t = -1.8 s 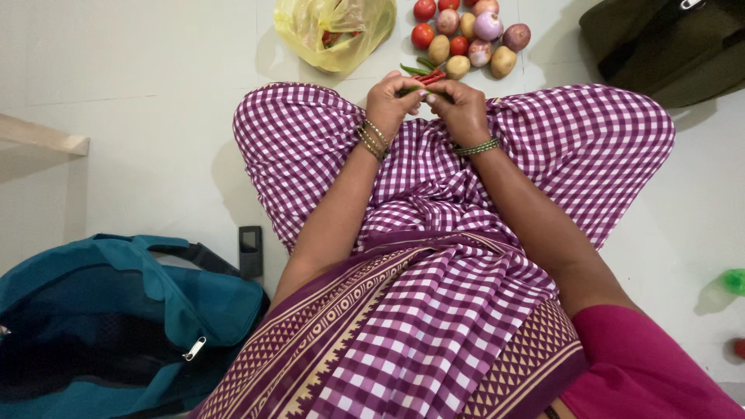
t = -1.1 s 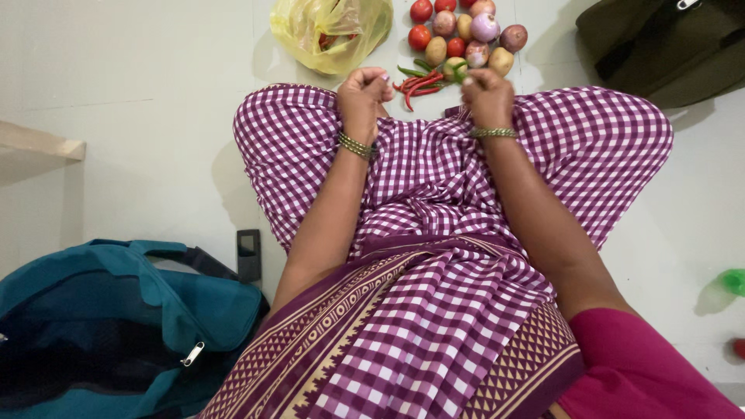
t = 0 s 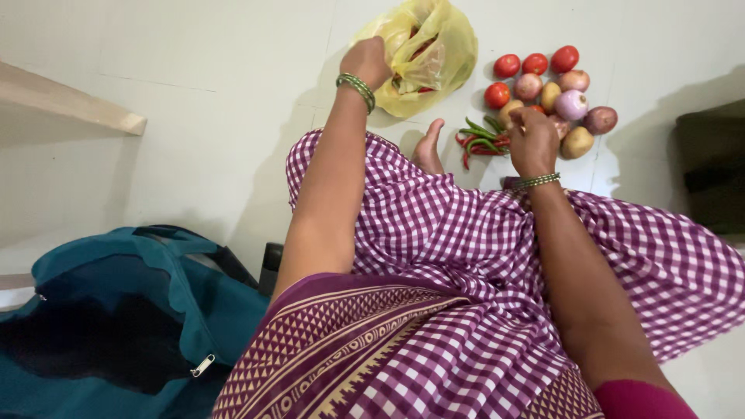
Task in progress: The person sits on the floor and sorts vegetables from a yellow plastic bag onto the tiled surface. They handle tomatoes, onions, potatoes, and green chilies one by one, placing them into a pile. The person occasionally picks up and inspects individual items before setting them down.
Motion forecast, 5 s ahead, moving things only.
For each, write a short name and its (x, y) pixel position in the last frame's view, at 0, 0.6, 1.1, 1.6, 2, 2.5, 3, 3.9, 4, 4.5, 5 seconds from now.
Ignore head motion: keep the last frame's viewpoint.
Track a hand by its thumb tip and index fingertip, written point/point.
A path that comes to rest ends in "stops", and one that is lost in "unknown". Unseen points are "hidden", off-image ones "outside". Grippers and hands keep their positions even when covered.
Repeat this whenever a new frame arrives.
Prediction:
small red tomato: hidden hidden hidden (396, 68) (484, 90) (493, 129) (500, 122) hidden hidden hidden hidden
left hand: (386, 67)/(378, 58) (416, 57)/(419, 55) (393, 62)/(396, 58) (392, 67)/(386, 58) (479, 91)/(480, 83) (488, 104)/(490, 121) (499, 102)/(496, 102) (497, 112)/(497, 111) (506, 121)/(504, 109) (510, 130)/(508, 120) (508, 127)/(504, 120)
right hand: (509, 125)/(513, 116) (499, 130)/(504, 119) (493, 131)/(496, 120) (498, 134)/(500, 126) (523, 125)/(516, 118) (489, 132)/(501, 110) (512, 119)/(506, 110) (519, 119)/(512, 114) (526, 116)/(514, 119) (521, 120)/(500, 130) (518, 121)/(499, 133)

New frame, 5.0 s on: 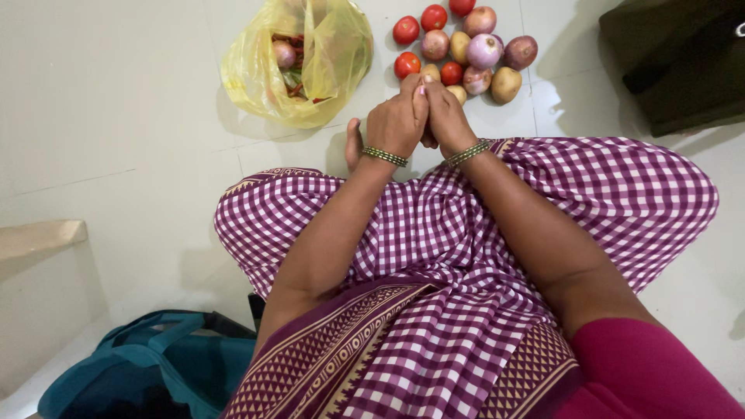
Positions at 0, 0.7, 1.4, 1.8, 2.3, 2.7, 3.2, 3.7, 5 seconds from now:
small red tomato: hidden hidden hidden (420, 120) (425, 113) (427, 116) (424, 110) (420, 92) (418, 86)
left hand: (419, 96)/(415, 85) (401, 93)/(414, 114) (412, 95)/(408, 88) (410, 89)/(410, 88) (412, 86)/(411, 78) (413, 90)/(413, 88) (410, 85)/(417, 91) (407, 77)/(419, 83) (412, 88)/(413, 66)
right hand: (428, 83)/(416, 101) (412, 96)/(416, 99) (422, 85)/(413, 106) (424, 81)/(419, 95) (429, 82)/(420, 100) (431, 84)/(425, 102) (432, 80)/(423, 100) (432, 73)/(420, 76) (432, 80)/(423, 73)

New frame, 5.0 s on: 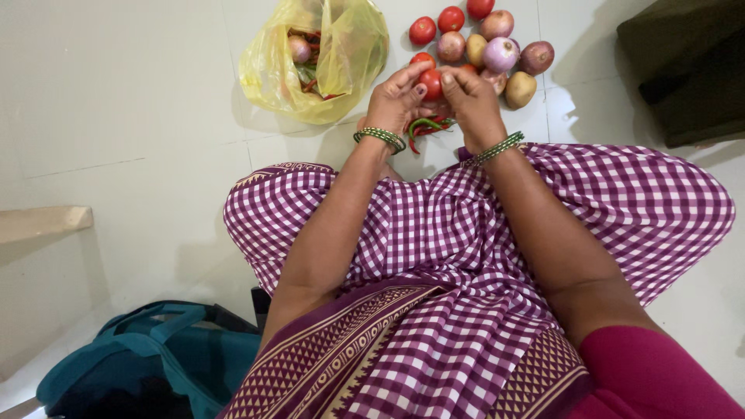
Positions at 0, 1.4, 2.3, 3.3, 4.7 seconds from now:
right hand: (445, 78)/(436, 71) (437, 87)/(435, 71) (439, 84)/(436, 71) (434, 94)/(430, 80) (444, 83)/(437, 75)

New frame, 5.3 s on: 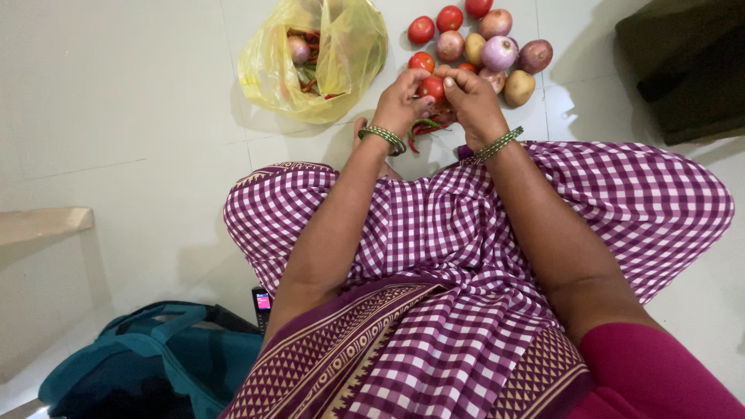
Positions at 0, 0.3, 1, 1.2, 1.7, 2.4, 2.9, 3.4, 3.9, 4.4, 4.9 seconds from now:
small red tomato: (431, 90) (430, 92) (430, 95) (429, 93) (424, 91) (403, 79) (403, 96) stops
pale pink onion: (298, 49) (298, 49) (298, 49) (298, 49) (298, 49) (298, 49) (298, 49) (296, 52) (295, 55) (292, 45) (402, 120)
left hand: (432, 101)/(432, 76) (433, 104)/(434, 79) (430, 99)/(425, 80) (422, 87)/(429, 80) (414, 80)/(426, 75) (402, 68)/(402, 65) (407, 112)/(403, 88) (323, 42)/(321, 40) (300, 57)/(301, 55) (304, 43)/(283, 42) (387, 101)/(407, 123)
right hand: (446, 80)/(438, 75) (444, 80)/(439, 77) (443, 81)/(436, 77) (435, 90)/(428, 73) (437, 87)/(429, 73) (465, 60)/(460, 52) (459, 73)/(454, 65) (456, 75)/(452, 69) (457, 76)/(453, 69) (448, 76)/(444, 69) (438, 100)/(435, 89)

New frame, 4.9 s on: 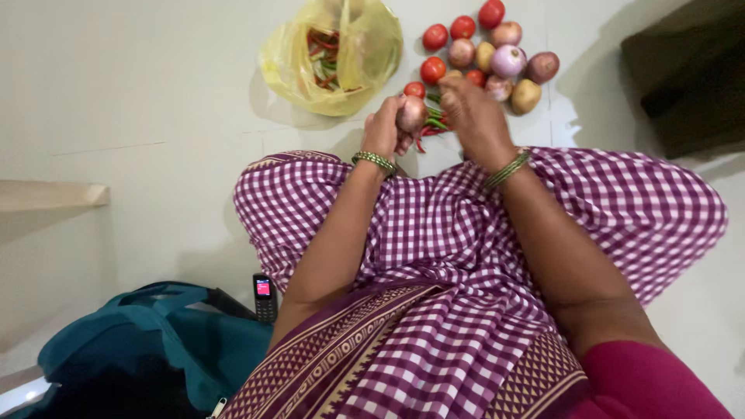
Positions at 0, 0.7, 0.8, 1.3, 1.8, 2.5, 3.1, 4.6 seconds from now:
pale pink onion: (411, 113) (439, 112) (433, 114) (438, 110) (436, 114) (434, 118) (429, 119) hidden
left hand: (398, 96)/(416, 119) (433, 104)/(429, 103) (430, 102)/(428, 102) (432, 104)/(430, 92) (438, 103)/(428, 81) (427, 97)/(428, 96) (422, 94)/(429, 99) (436, 105)/(431, 95)
right hand: (447, 94)/(445, 85) (453, 93)/(439, 103) (446, 97)/(442, 101) (451, 93)/(440, 110) (452, 90)/(438, 114) (436, 105)/(438, 103) (437, 103)/(438, 107) (446, 94)/(437, 118)

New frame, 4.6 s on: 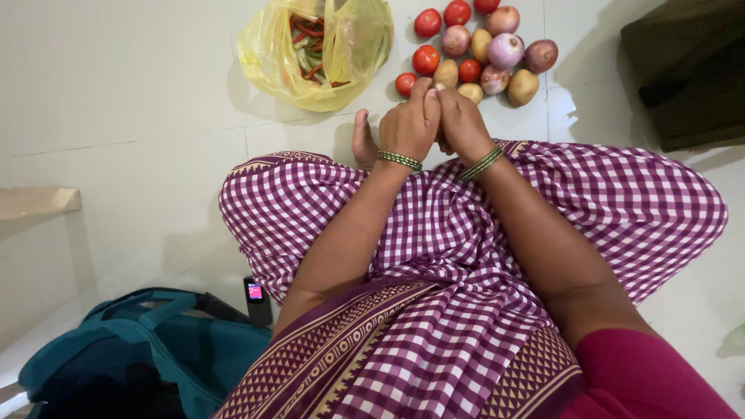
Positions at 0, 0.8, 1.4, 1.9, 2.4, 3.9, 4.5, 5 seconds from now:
pale pink onion: hidden hidden (436, 111) (418, 103) (416, 109) (415, 114) (417, 107) (427, 94)
left hand: (430, 97)/(424, 85) (427, 96)/(422, 83) (420, 87)/(421, 78) (397, 75)/(423, 84) (391, 75)/(408, 79) (388, 72)/(422, 75) (393, 72)/(423, 78) (412, 84)/(425, 78)
right hand: (442, 85)/(431, 110) (444, 82)/(432, 106) (449, 81)/(430, 102) (430, 95)/(416, 82) (426, 107)/(423, 90) (424, 110)/(426, 100) (409, 132)/(415, 85) (420, 117)/(431, 69)

